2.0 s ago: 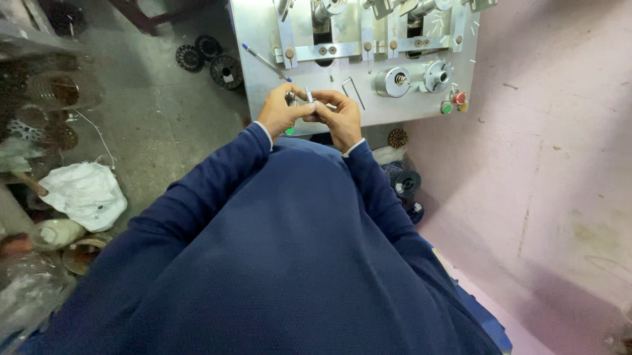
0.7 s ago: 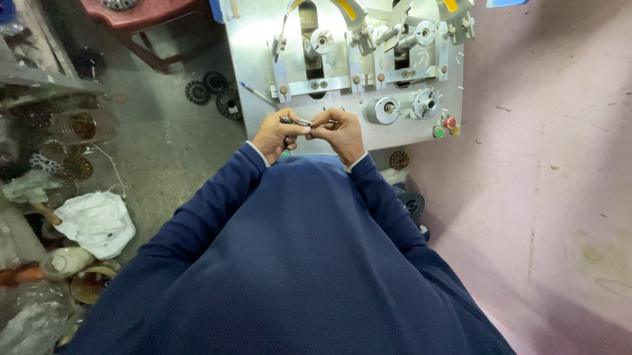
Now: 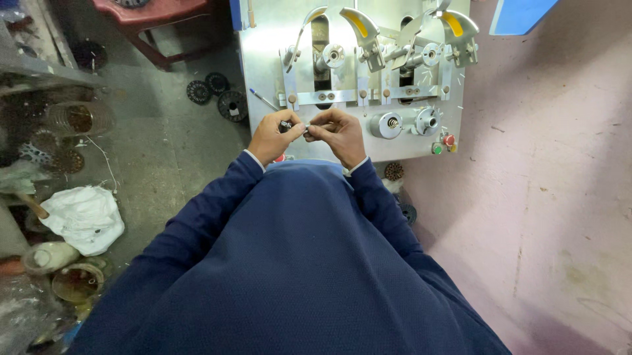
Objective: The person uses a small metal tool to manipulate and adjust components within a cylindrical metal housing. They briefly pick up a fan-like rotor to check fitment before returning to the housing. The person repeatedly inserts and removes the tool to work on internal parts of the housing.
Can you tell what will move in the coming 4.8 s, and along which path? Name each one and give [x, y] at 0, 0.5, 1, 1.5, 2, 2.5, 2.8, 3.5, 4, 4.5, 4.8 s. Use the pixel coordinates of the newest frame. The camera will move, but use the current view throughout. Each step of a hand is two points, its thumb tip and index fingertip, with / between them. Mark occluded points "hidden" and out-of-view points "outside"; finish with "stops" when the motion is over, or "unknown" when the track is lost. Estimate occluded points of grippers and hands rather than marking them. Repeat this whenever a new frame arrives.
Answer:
cylindrical metal housing: [285, 125] [282, 116] [297, 107] [302, 99] [312, 115] [312, 121] [311, 126] [313, 126] [315, 132] [311, 126] [316, 127]
small metal insert: [306, 130] [303, 123] [319, 110] [320, 119] [327, 132] [325, 132] [325, 131] [325, 130] hidden hidden hidden
left hand: [303, 125]/[300, 130] [294, 108]/[302, 121] [282, 81]/[309, 95] [280, 74]/[296, 92] [294, 124]/[300, 119] [311, 135]/[309, 110] [318, 145]/[317, 116] [315, 141]/[330, 110] [313, 122]/[324, 110] [303, 112]/[315, 110] [308, 115]/[319, 117]
right hand: [312, 127]/[314, 121] [310, 125]/[310, 119] [329, 119]/[330, 111] [329, 125]/[330, 116] [336, 132]/[339, 123] [335, 134]/[338, 123] [331, 138]/[337, 126] [326, 135]/[341, 122] [325, 131]/[337, 119] [371, 116]/[373, 114] [361, 132]/[365, 125]

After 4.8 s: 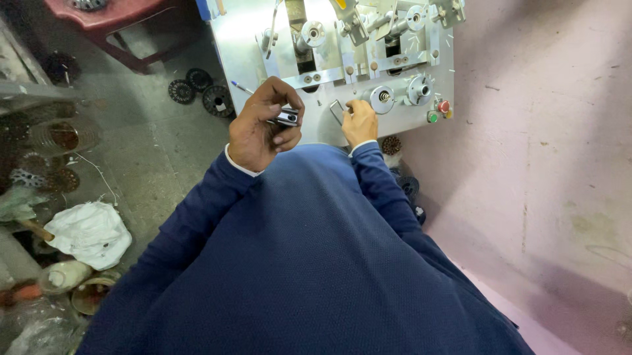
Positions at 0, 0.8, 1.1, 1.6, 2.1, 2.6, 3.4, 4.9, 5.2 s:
cylindrical metal housing: [286, 116] [288, 116] [291, 118] [293, 122] [295, 126] [297, 128] [292, 122] [272, 106] [273, 107]
larger dark hex key: [342, 107] [352, 96] [335, 119] [334, 126] [324, 135] [329, 141] [321, 139] [316, 116] [314, 115]
left hand: [275, 104]/[289, 105] [277, 102]/[294, 107] [278, 104]/[295, 109] [280, 110]/[296, 114] [283, 113]/[301, 116] [285, 114]/[303, 119] [277, 97]/[298, 114] [251, 75]/[277, 95] [251, 74]/[277, 96]
right hand: [345, 112]/[347, 104] [361, 99]/[360, 92] [342, 116]/[337, 113] [327, 126]/[330, 123] [322, 130]/[315, 127] [317, 140]/[325, 129] [319, 137]/[316, 134] [310, 121]/[306, 105] [309, 118]/[306, 105]

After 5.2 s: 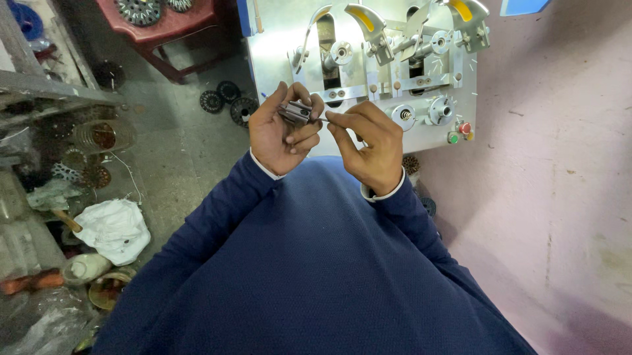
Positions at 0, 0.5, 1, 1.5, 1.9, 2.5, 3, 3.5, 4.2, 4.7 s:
cylindrical metal housing: [297, 112] [299, 114] [307, 124] [309, 137] [310, 138] [313, 138] [308, 131] [309, 131] [316, 137] [305, 134]
larger dark hex key: [336, 122] [338, 121] [337, 125] [352, 136] [346, 133] [349, 117] [354, 139] [349, 146] [342, 157] [349, 137]
left hand: [280, 81]/[303, 103] [282, 83]/[303, 106] [291, 94]/[309, 114] [289, 111]/[315, 126] [289, 111]/[315, 128] [294, 109]/[320, 131] [289, 99]/[314, 123] [293, 102]/[315, 123] [301, 109]/[323, 130] [292, 95]/[310, 126]
right hand: [331, 125]/[329, 112] [333, 123]/[332, 110] [334, 126]/[332, 115] [334, 137]/[332, 131] [338, 138]/[330, 132] [341, 132]/[333, 125] [357, 139]/[360, 136] [347, 144]/[351, 143] [334, 159]/[339, 154] [351, 134]/[348, 121]

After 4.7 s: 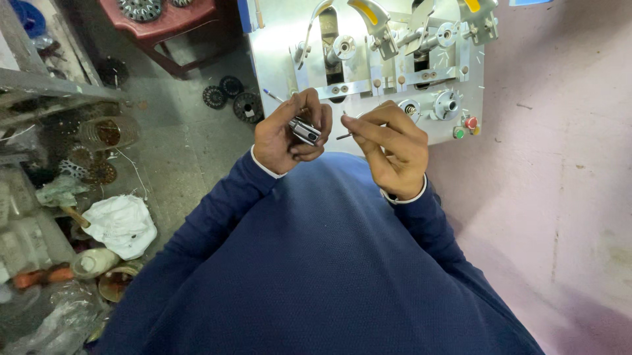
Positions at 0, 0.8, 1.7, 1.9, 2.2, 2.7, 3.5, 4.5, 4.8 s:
cylindrical metal housing: [305, 132] [304, 128] [303, 128] [299, 122] [296, 115] [286, 108] [299, 133] [309, 154] [308, 153]
larger dark hex key: [351, 135] [335, 144] [330, 142] [328, 134] [319, 129] [313, 126] [333, 121] [344, 147] [328, 156]
left hand: [292, 93]/[311, 123] [293, 86]/[310, 121] [292, 83]/[310, 119] [274, 81]/[299, 111] [261, 78]/[286, 99] [275, 91]/[280, 81] [301, 96]/[298, 113] [315, 120]/[329, 78] [315, 120]/[328, 82]
right hand: [352, 132]/[349, 119] [326, 144]/[324, 130] [325, 140]/[320, 128] [319, 136]/[318, 121] [314, 131]/[319, 110] [312, 132]/[318, 113] [338, 124]/[338, 117] [358, 152]/[343, 146] [358, 153]/[339, 149]

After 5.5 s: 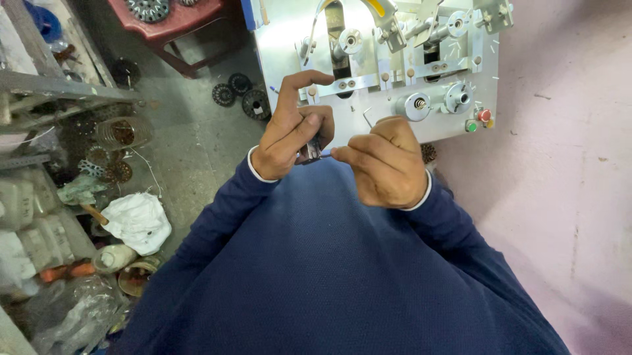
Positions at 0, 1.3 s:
cylindrical metal housing: [309, 150] [306, 128]
larger dark hex key: [331, 155] [330, 122]
left hand: [315, 114]/[325, 79] [306, 85]/[315, 108]
right hand: [361, 148]/[344, 144] [335, 122]/[335, 116]

